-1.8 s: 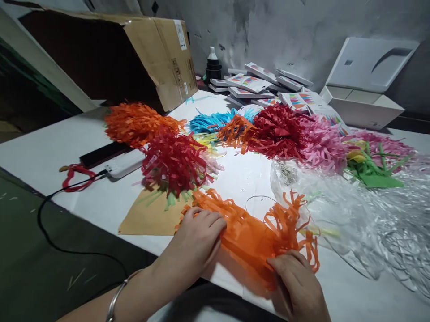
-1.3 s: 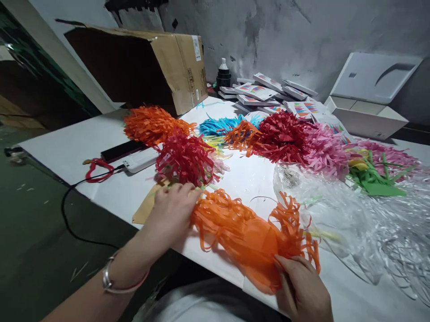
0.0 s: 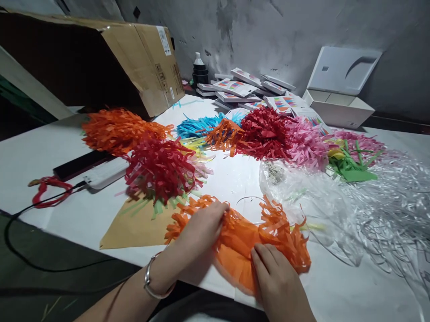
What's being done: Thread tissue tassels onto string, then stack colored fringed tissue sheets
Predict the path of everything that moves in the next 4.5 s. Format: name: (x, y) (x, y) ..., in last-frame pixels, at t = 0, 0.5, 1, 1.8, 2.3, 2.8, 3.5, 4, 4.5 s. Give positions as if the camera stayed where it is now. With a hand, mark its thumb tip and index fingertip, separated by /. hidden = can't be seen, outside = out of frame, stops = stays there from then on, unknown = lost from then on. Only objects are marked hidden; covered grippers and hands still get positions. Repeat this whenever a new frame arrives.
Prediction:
orange fringed tissue tassel: (241, 238) (247, 244) (245, 250) (247, 248) (250, 252) (245, 252) (245, 251) (248, 255) (250, 255)
left hand: (217, 217)/(226, 216) (242, 250)/(241, 257) (227, 237)/(227, 244) (232, 245)/(238, 247) (233, 249)/(236, 255) (231, 254)/(233, 258) (234, 253)/(237, 257) (239, 253)/(235, 260) (237, 250)/(235, 255)
right hand: (263, 265)/(249, 252) (261, 266)/(251, 256) (267, 247)/(266, 259) (259, 256)/(250, 256) (274, 262)/(267, 247) (270, 269)/(257, 263) (258, 260)/(249, 260) (265, 270)/(254, 269) (268, 261)/(263, 269)

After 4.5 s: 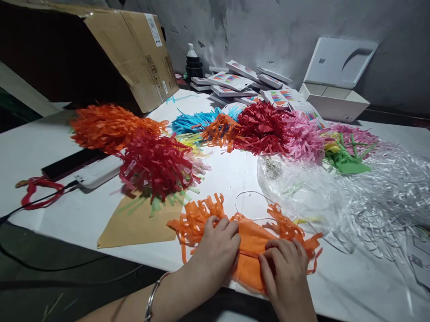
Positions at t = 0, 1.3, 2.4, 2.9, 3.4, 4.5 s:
orange fringed tissue tassel: (250, 248) (290, 229) (300, 232) (319, 241) (312, 237) (320, 236)
left hand: (237, 244)/(235, 249) (271, 234)/(294, 233) (313, 205)/(304, 213) (301, 203)/(303, 208) unknown
right hand: (267, 252)/(263, 260) (327, 248)/(299, 234) (315, 216)/(303, 217) (327, 205)/(320, 211) (328, 210)/(318, 213) (326, 196)/(317, 202)

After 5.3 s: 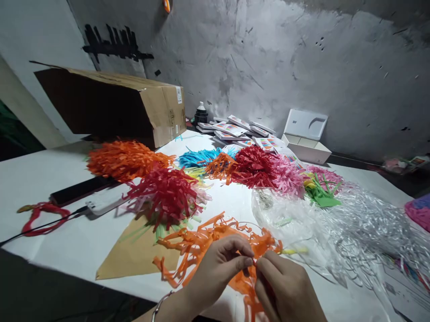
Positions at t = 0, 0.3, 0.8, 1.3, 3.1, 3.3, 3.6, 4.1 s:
orange fringed tissue tassel: (251, 286) (249, 295) (252, 304) (251, 302) (185, 181) stops
orange fringed tissue tassel: (218, 246) (218, 246) (218, 246) (218, 246) (229, 256) (232, 257) (237, 263) (218, 247)
left hand: (257, 261)/(253, 263) (253, 268)/(250, 266) (253, 274)/(255, 273) (248, 269)/(255, 270) (216, 226)/(224, 213) (227, 285)/(235, 274) (231, 270)/(237, 271) (205, 228)/(208, 222)
right hand: (259, 272)/(257, 284) (256, 273)/(253, 287) (259, 279)/(256, 292) (256, 274)/(255, 286) (235, 285)/(230, 270) (250, 283)/(244, 272) (309, 271)/(307, 256) (252, 294)/(244, 280)

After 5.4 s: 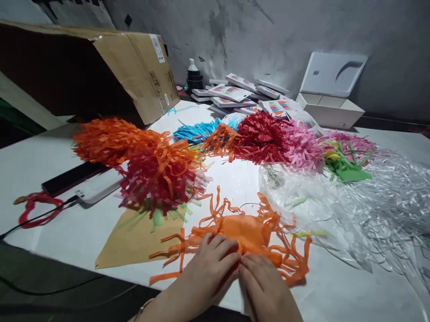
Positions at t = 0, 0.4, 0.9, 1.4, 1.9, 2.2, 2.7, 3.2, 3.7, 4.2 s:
orange fringed tissue tassel: (242, 235) (244, 237) (243, 252) (245, 248) (247, 243) (243, 242) (245, 254) (239, 250) (238, 255) (248, 260)
left hand: (238, 266)/(243, 262) (240, 269)/(244, 265) (222, 263)/(227, 242) (231, 263)/(240, 268) (230, 232)/(229, 241) (229, 230)/(233, 229) (229, 256)/(233, 262) (225, 237)/(223, 246) (236, 252)/(233, 261) (228, 248)/(226, 256)
right hand: (251, 278)/(239, 266) (271, 276)/(260, 258) (263, 280)/(252, 272) (266, 273)/(258, 271) (267, 241)/(258, 234) (259, 258)/(247, 258) (264, 263)/(257, 268) (254, 252)/(248, 250) (247, 259)/(244, 269) (271, 262)/(268, 267)

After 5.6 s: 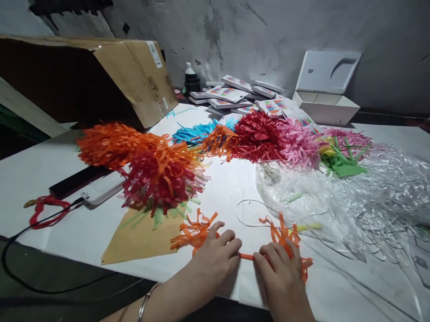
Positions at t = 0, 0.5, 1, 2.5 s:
orange fringed tissue tassel: (247, 257) (248, 267) (255, 255) (288, 241)
left hand: (237, 253)/(235, 260) (256, 282)/(250, 282) (280, 250)/(270, 241) (302, 193)/(304, 195)
right hand: (263, 260)/(251, 259) (268, 275)/(252, 267) (279, 258)/(269, 244) (309, 208)/(311, 220)

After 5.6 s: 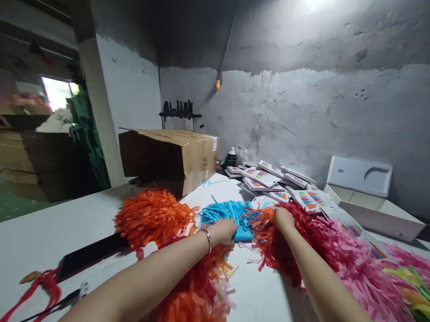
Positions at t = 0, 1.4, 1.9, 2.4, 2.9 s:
blue fringed tissue stack: (227, 217) outside outside outside outside
left hand: (242, 235)/(242, 227) (277, 300)/(265, 304) outside outside outside

